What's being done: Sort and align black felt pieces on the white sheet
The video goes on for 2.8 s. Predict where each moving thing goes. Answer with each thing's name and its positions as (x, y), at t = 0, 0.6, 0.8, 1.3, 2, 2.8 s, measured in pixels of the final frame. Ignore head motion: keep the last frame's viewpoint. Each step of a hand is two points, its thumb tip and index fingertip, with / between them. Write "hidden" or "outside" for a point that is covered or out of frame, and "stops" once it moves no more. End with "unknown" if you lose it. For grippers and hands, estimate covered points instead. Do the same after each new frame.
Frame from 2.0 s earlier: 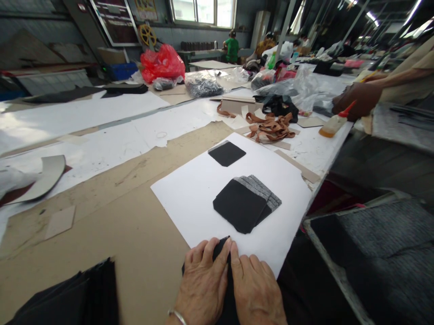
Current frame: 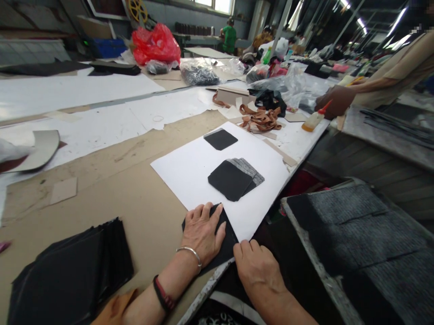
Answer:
left hand: (221, 223)/(221, 207) (231, 232)/(221, 206) (231, 233)/(221, 207) (231, 232)/(221, 206) (231, 232)/(221, 206) (221, 208)/(220, 208)
right hand: (248, 253)/(238, 260) (241, 258)/(232, 251) (252, 262)/(240, 261) (243, 246)/(236, 262) (237, 244)/(239, 262) (242, 249)/(241, 263)

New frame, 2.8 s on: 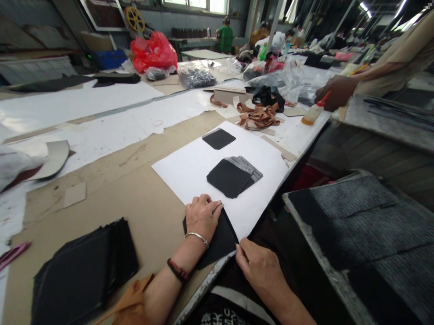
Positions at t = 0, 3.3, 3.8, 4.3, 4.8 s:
black felt piece: (229, 178) (231, 177) (229, 175) (228, 174) (181, 135)
right hand: (241, 243)/(240, 257) (233, 197)/(226, 197) unknown

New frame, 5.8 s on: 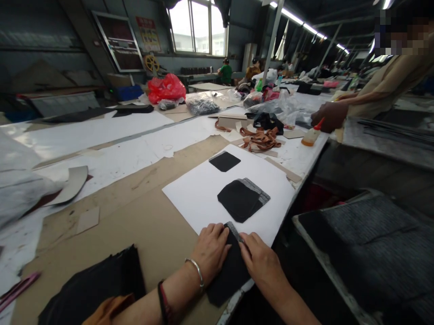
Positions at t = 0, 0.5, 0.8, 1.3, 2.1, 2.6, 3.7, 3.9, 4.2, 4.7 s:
left hand: (226, 243)/(231, 231) (224, 244)/(233, 228) (225, 244)/(233, 227) (221, 244)/(231, 227) (223, 242)/(231, 226) (240, 255)/(231, 226) (239, 255)/(230, 227) (241, 254)/(231, 227) stops
right hand: (243, 243)/(237, 237) (244, 244)/(234, 233) (243, 246)/(233, 235) (244, 246)/(233, 234) (245, 245)/(234, 233) (262, 264)/(254, 265) (259, 270)/(253, 279) (258, 271)/(251, 278) (258, 273)/(250, 276) (275, 291)/(264, 285)

